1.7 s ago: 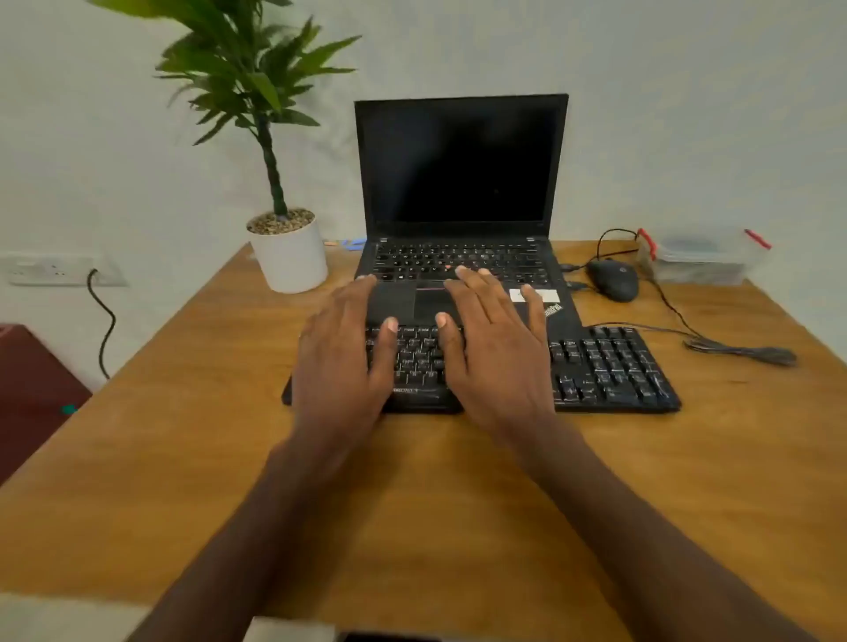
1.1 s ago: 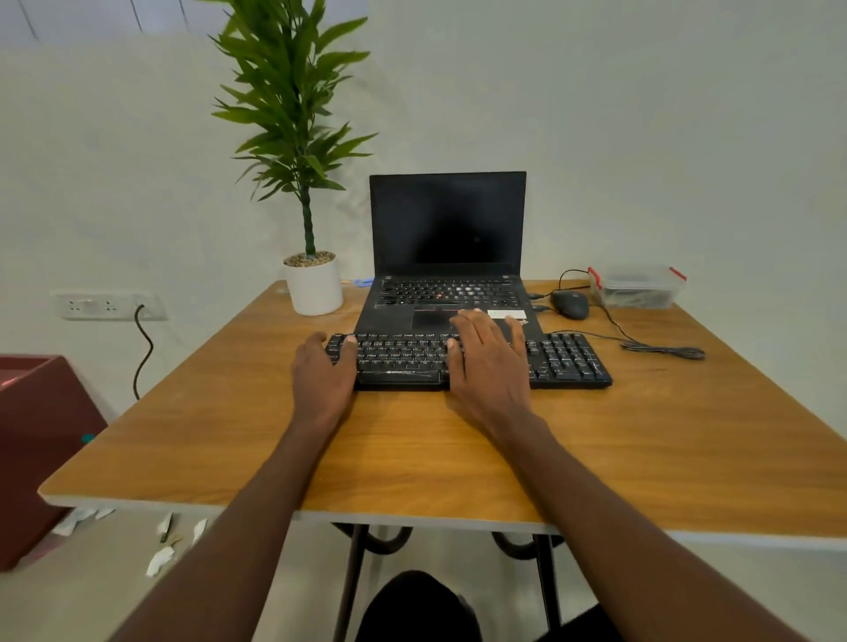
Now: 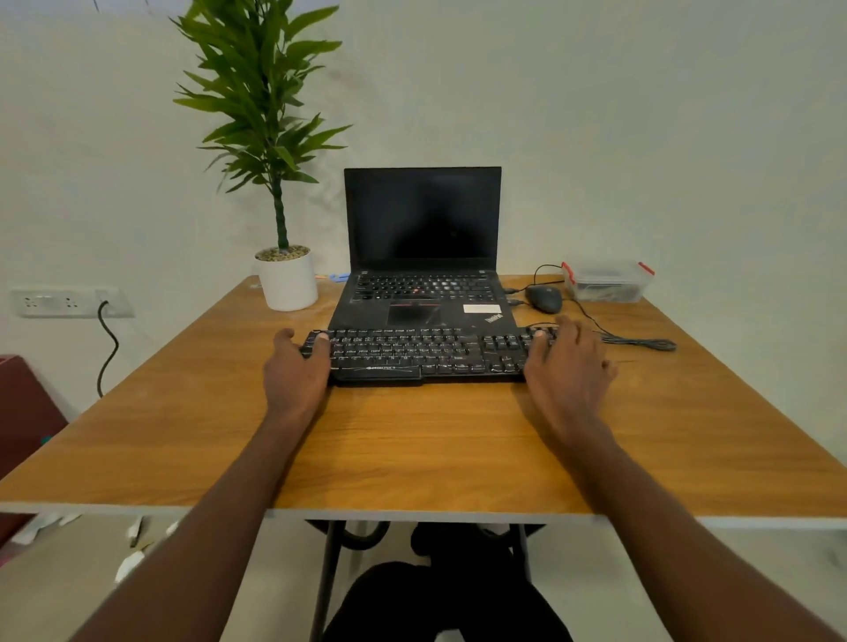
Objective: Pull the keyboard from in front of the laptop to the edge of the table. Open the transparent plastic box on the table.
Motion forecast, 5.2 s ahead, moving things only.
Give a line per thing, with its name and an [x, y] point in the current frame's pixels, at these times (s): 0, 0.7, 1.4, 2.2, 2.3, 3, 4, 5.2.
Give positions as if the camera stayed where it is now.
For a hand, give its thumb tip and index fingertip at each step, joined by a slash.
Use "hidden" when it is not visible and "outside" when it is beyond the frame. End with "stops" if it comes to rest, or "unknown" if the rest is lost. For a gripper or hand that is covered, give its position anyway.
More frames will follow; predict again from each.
black wired keyboard: [439, 355] [424, 398] [427, 444] [420, 425] [423, 425] [423, 413] stops
clear plastic box with red latches: [607, 287] [607, 287] [607, 287] [607, 287] [607, 287] [607, 287] [620, 294] [688, 384]
clear plastic lid: [609, 270] [609, 270] [609, 270] [609, 270] [609, 270] [609, 270] [619, 277] [657, 352]
left hand: [321, 333]/[291, 330] [273, 377]/[250, 362] [259, 411]/[231, 405] [268, 403]/[243, 388] [271, 401]/[238, 382] [602, 282]/[603, 300] [620, 270]/[589, 280] [636, 359]/[608, 349]
right hand: [543, 333]/[563, 324] [586, 377]/[586, 362] [602, 414]/[608, 414] [597, 408]/[602, 398] [598, 407]/[608, 393] [679, 292]/[668, 291] [651, 271]/[657, 278] [740, 350]/[724, 367]

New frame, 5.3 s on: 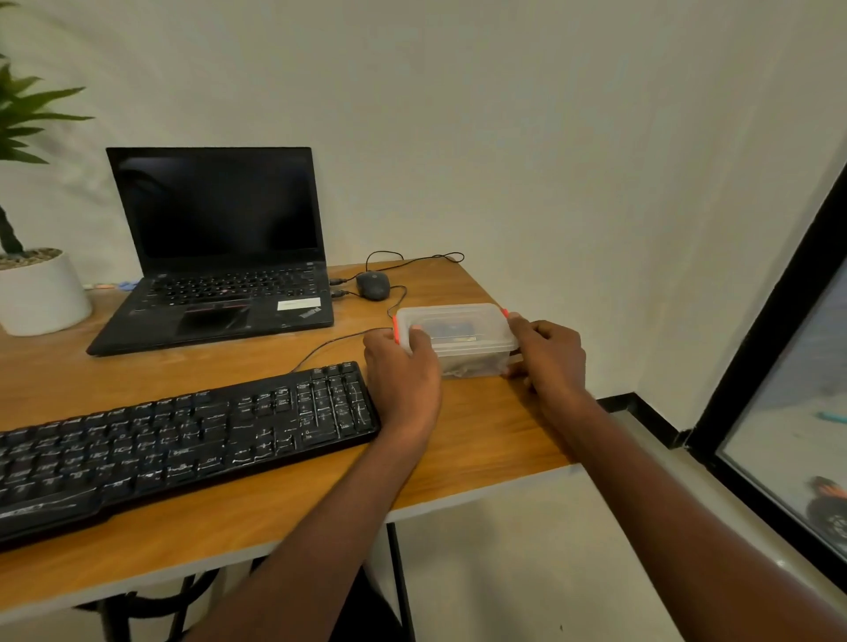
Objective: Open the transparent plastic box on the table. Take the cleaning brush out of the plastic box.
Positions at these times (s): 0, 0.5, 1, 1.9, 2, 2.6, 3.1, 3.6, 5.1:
clear plastic box with red latches: [458, 355] [471, 358] [476, 361] [472, 361] [474, 360] [474, 360] [474, 360] [460, 357] [488, 345]
clear plastic lid: [454, 327] [461, 330] [471, 328] [460, 333] [457, 329] [524, 353] [508, 410] [522, 412] [522, 412]
black cleaning brush: hidden hidden hidden hidden hidden [462, 349] [462, 349] [449, 345] [387, 307]
left hand: [415, 322]/[400, 331] [388, 329]/[391, 335] [394, 332]/[389, 331] [409, 331]/[406, 340] [414, 328]/[405, 334] [465, 380]/[459, 359] [426, 438]/[462, 414] [442, 381]/[424, 334] [387, 409]/[371, 360]
right hand: [517, 310]/[510, 336] [534, 331]/[528, 327] [542, 311]/[522, 324] [520, 315]/[521, 319] [520, 315]/[521, 315] [634, 329]/[590, 356] [588, 417]/[586, 411] [464, 324]/[466, 322] [386, 312]/[400, 288]

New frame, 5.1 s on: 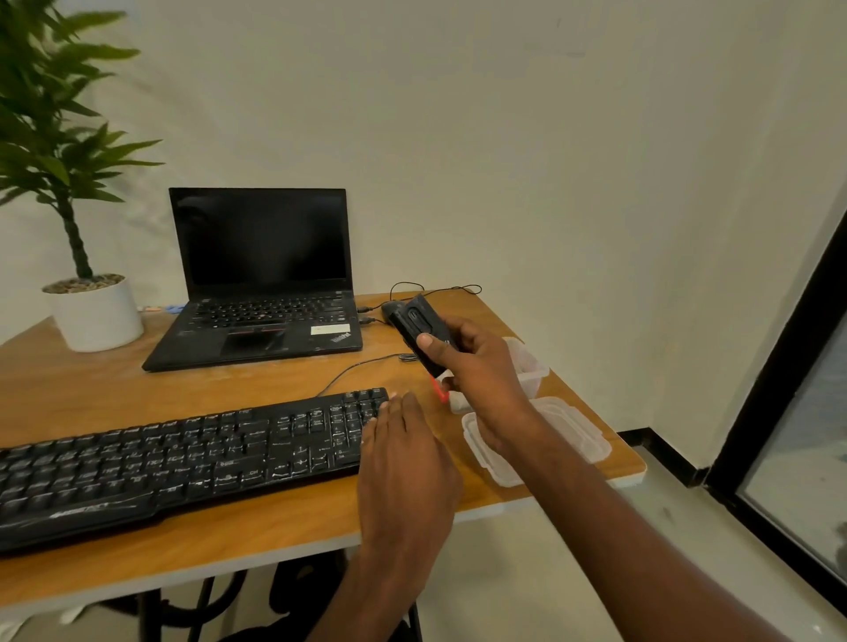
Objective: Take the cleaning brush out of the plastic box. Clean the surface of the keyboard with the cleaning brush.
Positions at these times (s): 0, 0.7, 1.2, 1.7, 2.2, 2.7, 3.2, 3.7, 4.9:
black wired keyboard: [192, 461] [192, 461] [192, 461] [243, 451] [259, 450] stops
black cleaning brush: [425, 332] [374, 350] [347, 338] [118, 386] outside outside outside outside outside
left hand: [419, 426]/[404, 381] [361, 383]/[359, 334] [286, 386]/[294, 347] outside outside outside outside outside outside
right hand: [421, 338]/[432, 317] [375, 340]/[373, 333] [357, 335]/[350, 326] [145, 373]/[168, 335] outside outside outside outside outside

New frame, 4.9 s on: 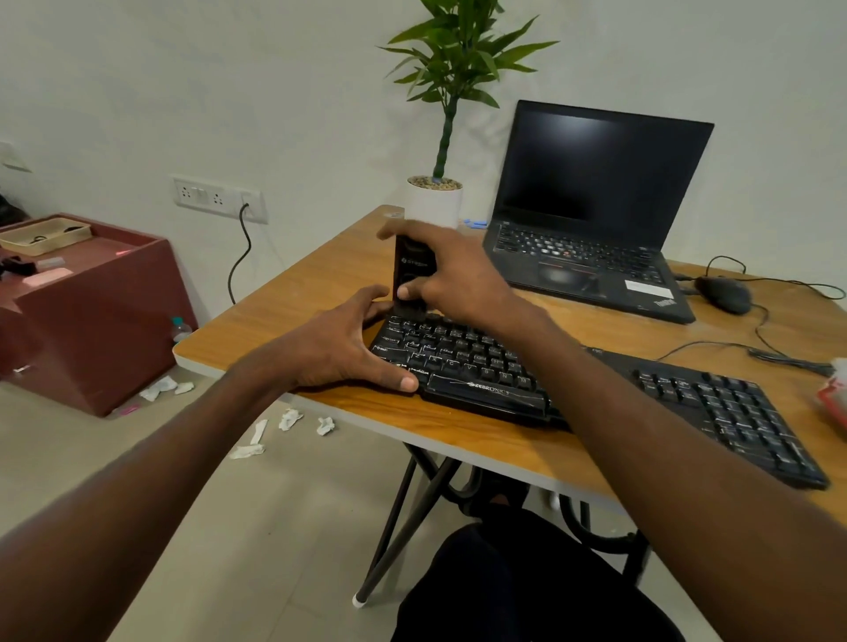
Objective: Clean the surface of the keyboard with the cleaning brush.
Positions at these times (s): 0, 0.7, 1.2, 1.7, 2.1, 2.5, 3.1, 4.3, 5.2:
black cleaning brush: [413, 273] [423, 264] [427, 275] [439, 277] [443, 271] [452, 280] [465, 285] [418, 265] [494, 290]
left hand: [414, 389]/[397, 290] [416, 390]/[395, 287] [414, 391]/[396, 290] [415, 386]/[407, 300] [416, 390]/[409, 301] [416, 390]/[407, 302] [415, 389]/[408, 303] [418, 390]/[397, 282] [417, 392]/[400, 288]
right hand: [409, 293]/[389, 232] [421, 284]/[400, 228] [424, 275]/[387, 236] [428, 283]/[412, 235] [426, 277]/[421, 240] [440, 284]/[432, 254] [449, 278]/[446, 253] [406, 277]/[392, 244] [467, 288]/[460, 264]

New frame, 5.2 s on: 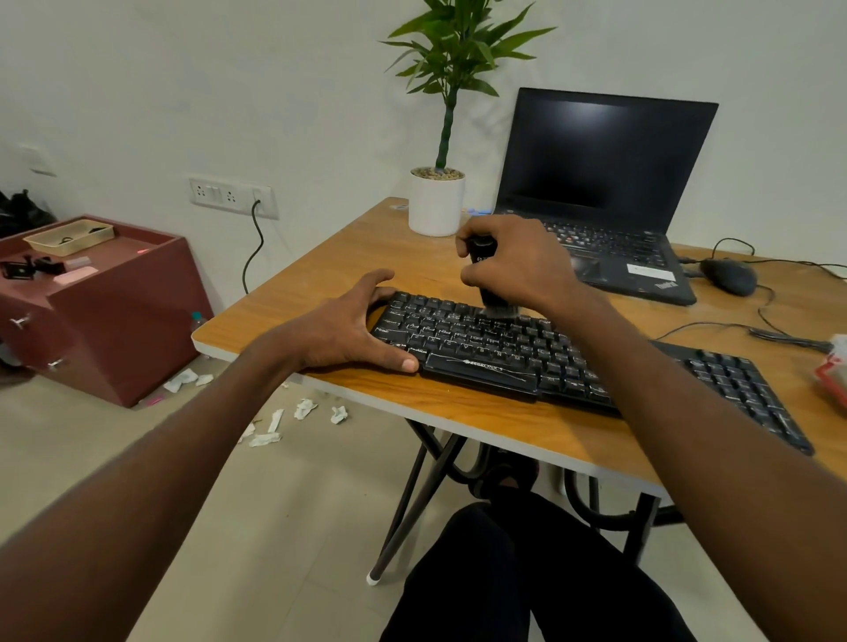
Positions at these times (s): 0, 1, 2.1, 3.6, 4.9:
black cleaning brush: [490, 274] [502, 278] [520, 282] [445, 264] [572, 288]
left hand: [415, 370]/[401, 275] [443, 297]/[415, 272] [437, 297]/[415, 276] [403, 293]/[397, 263] [508, 314]/[498, 279]
right hand: [463, 272]/[456, 250] [488, 277]/[481, 257] [491, 274]/[488, 262] [428, 258]/[424, 241] [551, 271]/[556, 255]

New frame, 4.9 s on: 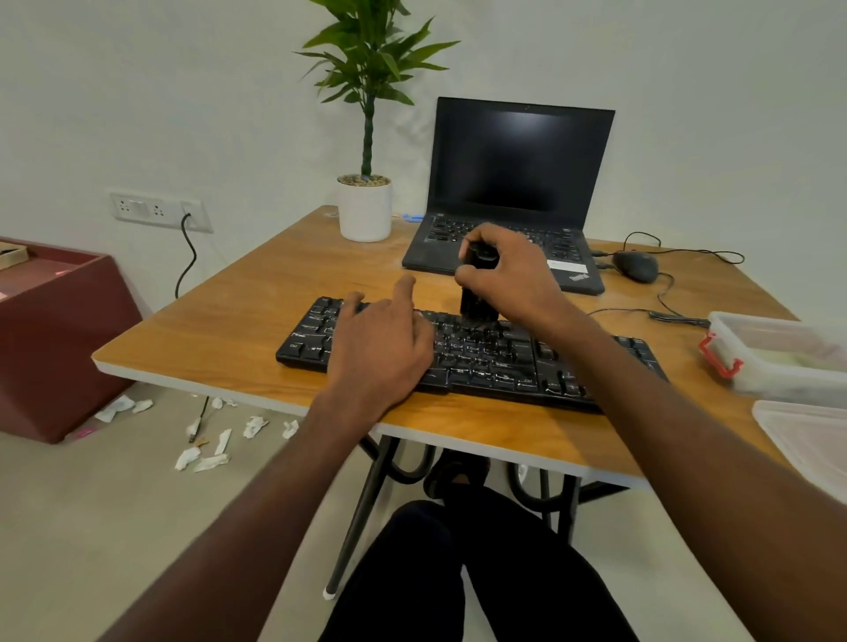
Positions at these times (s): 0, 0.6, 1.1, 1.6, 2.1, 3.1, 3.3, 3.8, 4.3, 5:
black cleaning brush: [479, 283] [477, 280] [483, 275] [496, 273] [495, 276] [594, 282] [588, 288] [644, 286] [630, 294] [625, 293]
left hand: [421, 312]/[414, 279] [418, 314]/[415, 284] [418, 314]/[417, 288] [419, 314]/[417, 291] [419, 315]/[417, 294] [420, 312]/[420, 297] [444, 306]/[436, 287] [554, 331]/[536, 318] [548, 332]/[532, 325] [549, 332]/[532, 327]
right hand: [458, 269]/[462, 253] [455, 275]/[456, 257] [471, 270]/[473, 253] [478, 272]/[481, 253] [482, 266]/[487, 250] [565, 287]/[590, 255] [563, 284]/[584, 255] [636, 269]/[640, 248] [626, 280]/[632, 264] [612, 283]/[619, 261]

